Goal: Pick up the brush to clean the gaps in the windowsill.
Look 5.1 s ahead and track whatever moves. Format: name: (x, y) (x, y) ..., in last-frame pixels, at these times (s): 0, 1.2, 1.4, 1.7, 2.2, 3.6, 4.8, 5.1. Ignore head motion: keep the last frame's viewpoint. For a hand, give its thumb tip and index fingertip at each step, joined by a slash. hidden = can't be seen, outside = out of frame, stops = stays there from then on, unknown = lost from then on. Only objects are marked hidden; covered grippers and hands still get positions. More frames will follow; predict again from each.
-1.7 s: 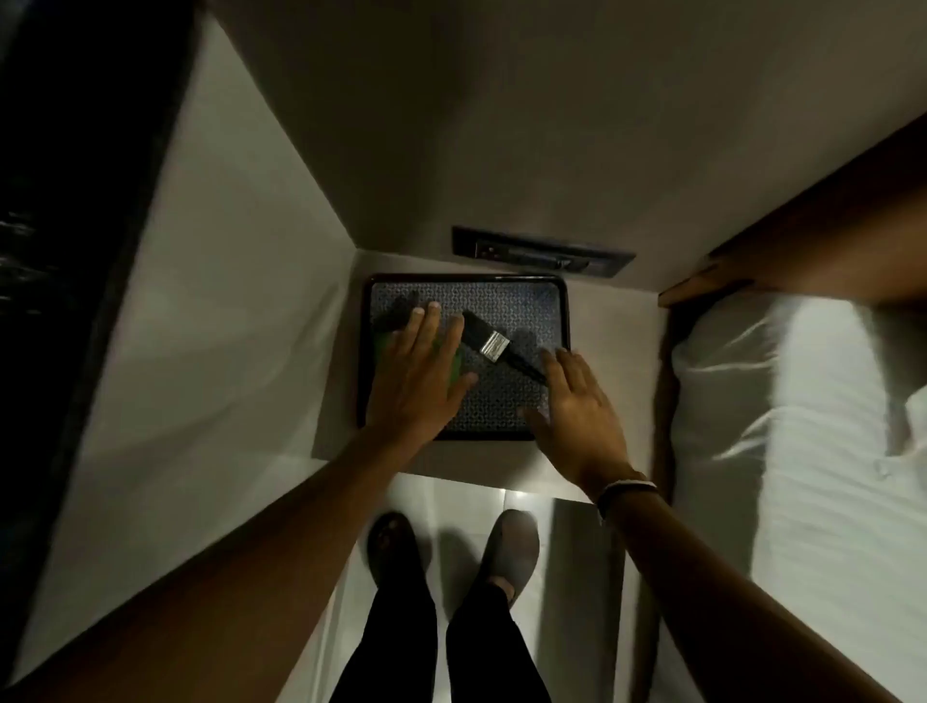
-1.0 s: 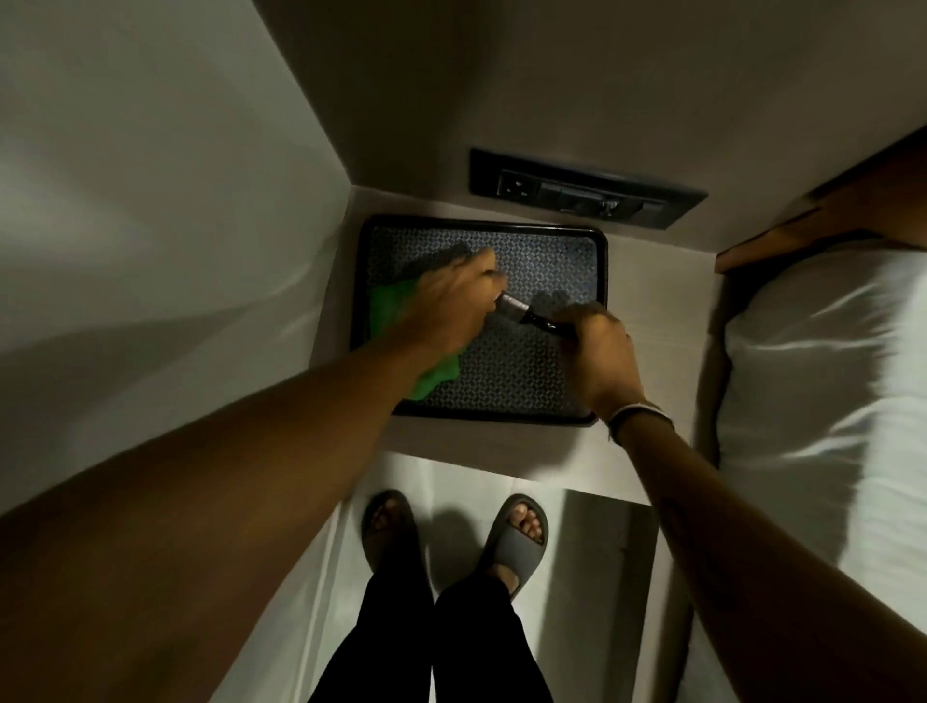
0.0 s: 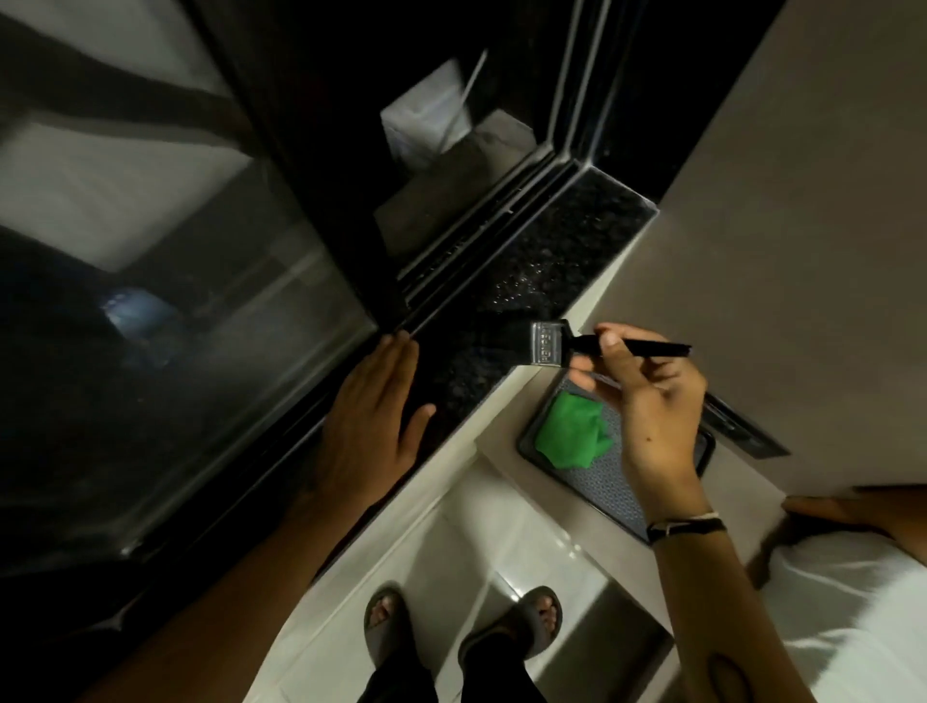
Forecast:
black paintbrush: (574, 344) (451, 247) (453, 231) (447, 235) (526, 190) (469, 242) (486, 221) (539, 171)
left hand: (431, 406)/(413, 348) (437, 428)/(415, 360) stops
right hand: (611, 342)/(600, 333) (476, 214)/(473, 220) (470, 210)/(465, 214) (474, 216)/(470, 223) (556, 203)/(546, 203) (474, 223)/(471, 232) (511, 198)/(504, 198) (544, 166)/(538, 170)

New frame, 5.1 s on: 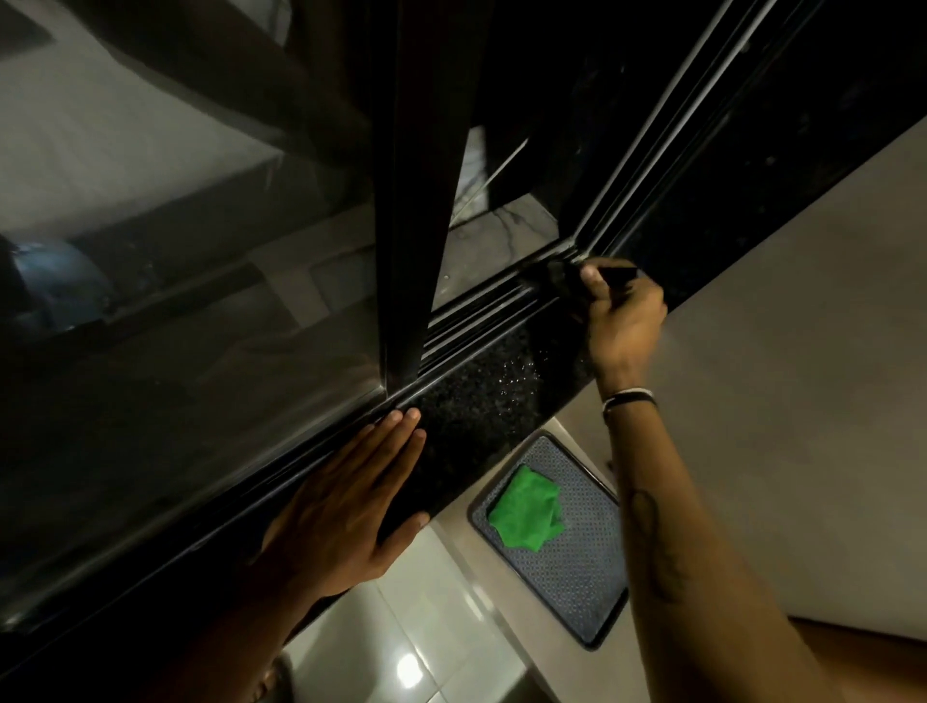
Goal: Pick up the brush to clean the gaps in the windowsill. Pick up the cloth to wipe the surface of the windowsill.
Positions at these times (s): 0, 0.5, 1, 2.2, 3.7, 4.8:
black paintbrush: (577, 275) (591, 259) (565, 251) (581, 250) (293, 614) (195, 618)
left hand: (419, 508)/(409, 427) (419, 509)/(409, 429) (423, 506)/(416, 427) (412, 514)/(404, 434) (206, 672)/(197, 602) (456, 665)/(455, 593)
right hand: (584, 273)/(576, 274) (575, 256)/(568, 256) (560, 234)/(561, 238) (580, 236)/(575, 237) (333, 593)/(339, 568) (481, 621)/(521, 576)

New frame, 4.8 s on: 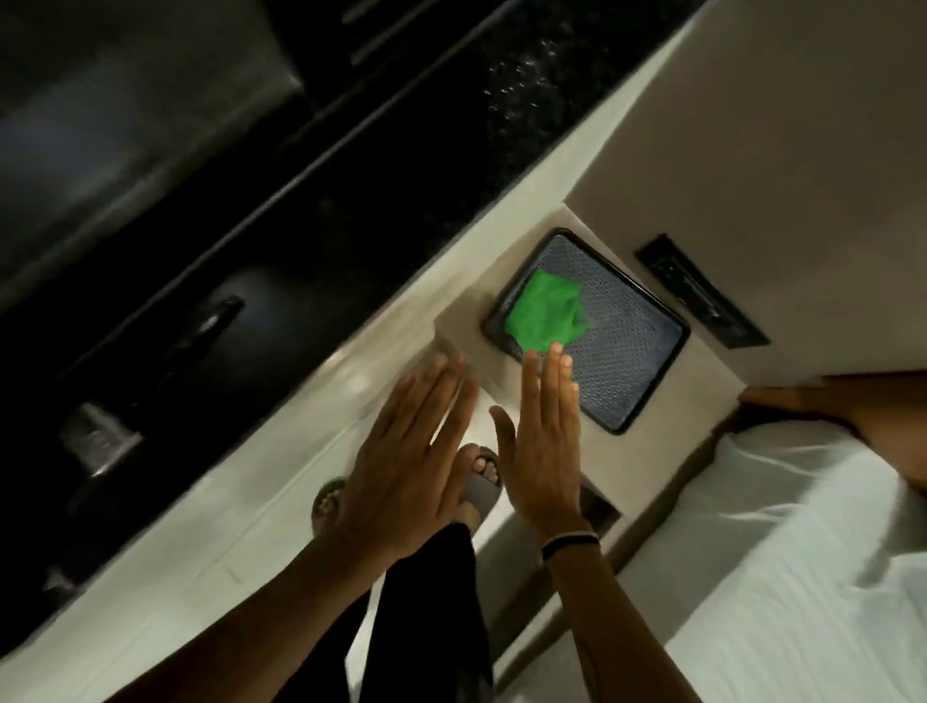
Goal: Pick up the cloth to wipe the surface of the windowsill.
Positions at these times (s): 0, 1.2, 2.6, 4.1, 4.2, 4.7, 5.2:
green cloth: (546, 312) (550, 296) (484, 140) (509, 77) (525, 75) (589, 42) outside
left hand: (472, 441)/(462, 372) (519, 322)/(530, 294) (405, 236)/(372, 157) (404, 234)/(376, 159) (405, 232)/(376, 156) (460, 186)/(448, 97) (479, 172)/(460, 91)
right hand: (499, 405)/(541, 356) (565, 339)/(569, 291) (437, 111)/(504, 59) (469, 75)/(527, 22) (477, 69)/(530, 13) outside outside

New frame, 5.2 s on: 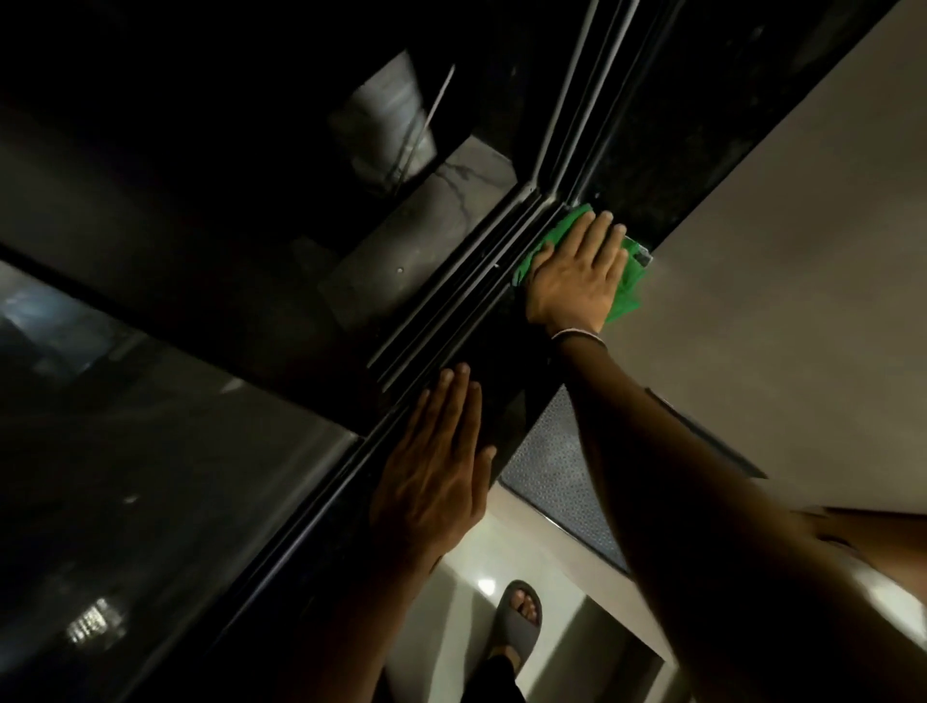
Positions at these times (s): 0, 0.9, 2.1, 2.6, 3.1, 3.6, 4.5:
green cloth: (582, 264) (543, 330) (537, 369) (547, 429) (630, 510) (589, 479) (569, 467)
left hand: (486, 440)/(464, 381) (483, 438)/(461, 381) (482, 439)/(457, 383) (476, 439)/(461, 383) (612, 536)/(607, 476) (560, 491)/(569, 464) (544, 491)/(525, 456)
right hand: (559, 249)/(606, 226) (510, 332)/(535, 283) (505, 383)/(516, 320) (514, 439)/(516, 388) (618, 496)/(626, 470) (615, 471)/(633, 460) (581, 492)/(600, 462)

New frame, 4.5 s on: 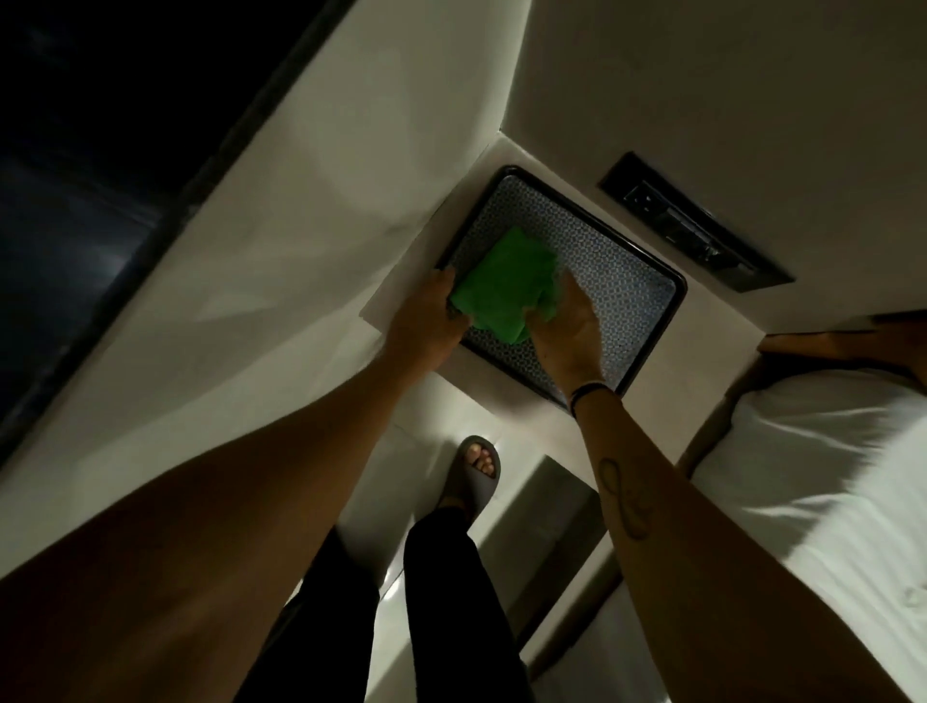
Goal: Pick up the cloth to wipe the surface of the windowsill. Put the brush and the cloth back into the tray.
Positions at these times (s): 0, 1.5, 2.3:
black paintbrush: hidden (138, 487) (622, 316)
left hand: (465, 315)/(443, 270) outside (559, 298)/(596, 273)
right hand: (520, 315)/(552, 276) (162, 512)/(183, 457) (643, 342)/(646, 324)

